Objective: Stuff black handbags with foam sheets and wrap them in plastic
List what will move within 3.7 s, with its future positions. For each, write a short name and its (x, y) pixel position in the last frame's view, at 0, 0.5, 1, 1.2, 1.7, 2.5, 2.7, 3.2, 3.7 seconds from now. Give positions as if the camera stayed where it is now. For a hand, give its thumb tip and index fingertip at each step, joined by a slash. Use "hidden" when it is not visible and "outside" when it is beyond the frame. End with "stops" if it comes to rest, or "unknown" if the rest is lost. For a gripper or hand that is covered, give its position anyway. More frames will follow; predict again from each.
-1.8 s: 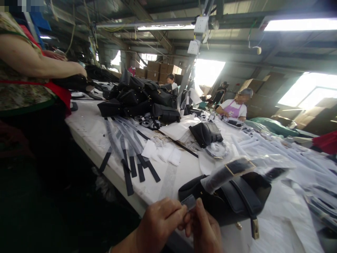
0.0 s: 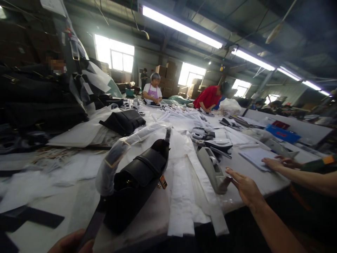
black handbag with plastic-wrapped handle: hidden hidden (140, 175) (138, 176) (138, 175) (139, 174) (139, 176) (139, 183) (125, 205)
small translucent strap sleeve: hidden hidden (94, 231) (85, 239) (89, 237) (92, 239) (96, 240) (94, 248) (109, 238)
piece of clear tape: hidden (226, 183) (99, 247) (87, 233) (92, 235) hidden hidden hidden hidden
right hand: (228, 170)/(227, 171) (228, 188)/(230, 188) (88, 244)/outside (83, 231)/(90, 247) (92, 234)/(90, 245) (87, 237)/(87, 236) (78, 246)/(81, 245) outside (148, 96)/(138, 105)

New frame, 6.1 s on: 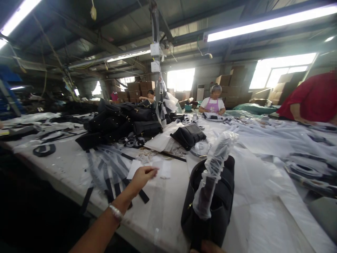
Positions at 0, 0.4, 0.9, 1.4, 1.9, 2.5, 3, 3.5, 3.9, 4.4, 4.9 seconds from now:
black handbag with plastic-wrapped handle: hidden (208, 202) (206, 199) (206, 198) (207, 198) (203, 199) (206, 198) (203, 197) (200, 197) stops
small translucent strap sleeve: (157, 169) outside outside outside outside outside (186, 248) (187, 237) (184, 235) (190, 234) (185, 237)
left hand: (160, 172)/(160, 173) outside outside outside outside outside (188, 224)/(195, 229) (187, 227)/(190, 223) (184, 237)/(187, 236) (183, 250)/(190, 240) outside/(190, 251)

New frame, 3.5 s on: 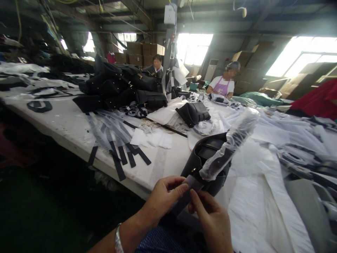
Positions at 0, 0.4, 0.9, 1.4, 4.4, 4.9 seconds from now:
piece of clear tape: hidden hidden hidden hidden outside (267, 229)
left hand: (190, 185)/(191, 183) (185, 192)/(186, 191) (183, 200)/(191, 194) (182, 208)/(190, 201) unknown
right hand: (191, 191)/(189, 197) (190, 190)/(187, 196) (193, 185)/(194, 201) (190, 188)/(190, 205) outside unknown

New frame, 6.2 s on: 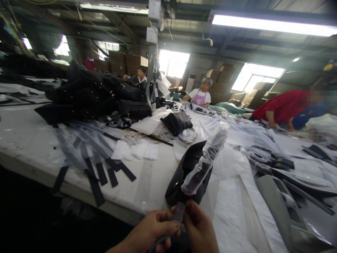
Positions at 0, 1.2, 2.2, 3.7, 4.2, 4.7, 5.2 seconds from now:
black handbag with plastic-wrapped handle: (190, 176) (191, 176) (211, 189) (196, 199) (194, 195) (181, 187) (176, 182)
small translucent strap sleeve: (179, 214) (176, 215) (192, 225) hidden hidden hidden hidden
left hand: (180, 223)/(178, 230) (179, 220)/(176, 224) (178, 168)/(179, 161) (191, 169)/(185, 175) (215, 186)/(212, 185) (187, 164)/(192, 159) (160, 196)/(174, 182)
right hand: (179, 207)/(177, 208) (181, 209)/(173, 205) (227, 110)/(210, 119) (197, 232)/(222, 215) (222, 213)/(220, 189) (230, 208)/(227, 190) (194, 202)/(183, 182)

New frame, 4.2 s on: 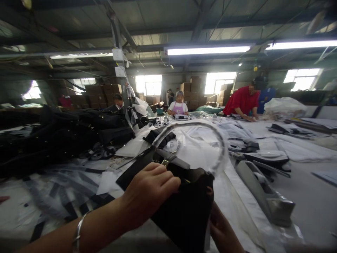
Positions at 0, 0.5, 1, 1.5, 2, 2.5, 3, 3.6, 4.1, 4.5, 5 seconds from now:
black handbag with plastic-wrapped handle: (174, 200) (167, 198) (163, 195) (164, 194) (165, 191) (166, 191) (166, 194) (167, 189) stops
left hand: (179, 185)/(178, 185) (169, 174)/(172, 168) (151, 216)/(162, 196) (155, 217)/(163, 193) (152, 210)/(165, 201) (154, 209)/(166, 198) (157, 190)/(161, 191) (160, 201)/(161, 195) (163, 203)/(165, 200) (160, 203)/(160, 204) (162, 202)/(164, 205)
right hand: (203, 209)/(201, 187) (212, 202)/(205, 186) (184, 209)/(169, 192) (178, 213)/(170, 191) (181, 206)/(166, 195) (175, 216)/(168, 195) (172, 191)/(174, 194) (171, 187)/(176, 191) stops

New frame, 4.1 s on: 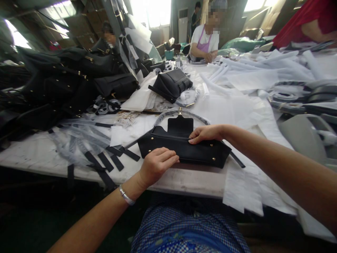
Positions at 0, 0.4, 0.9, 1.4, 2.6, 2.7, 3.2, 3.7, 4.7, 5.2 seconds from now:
black handbag with plastic-wrapped handle: (183, 148) (183, 148) (184, 147) (184, 147) (185, 148) (184, 148) (183, 145) (192, 125) (207, 136) (206, 135)
left hand: (178, 161)/(180, 158) (174, 161)/(173, 161) (176, 160)/(179, 162) (171, 161)/(172, 164) (174, 164)/(177, 155) (175, 167)/(179, 149) (180, 146)/(172, 143) (185, 111)/(184, 119) (199, 134)/(198, 140) (197, 130)/(196, 137)
right hand: (189, 145)/(191, 149) (189, 145)/(191, 149) (189, 145)/(191, 149) (190, 145)/(192, 149) (191, 145)/(192, 150) (191, 145)/(192, 150) (206, 135)/(201, 128) (201, 131)/(201, 128) (216, 140)/(213, 143) (213, 148)/(211, 152)

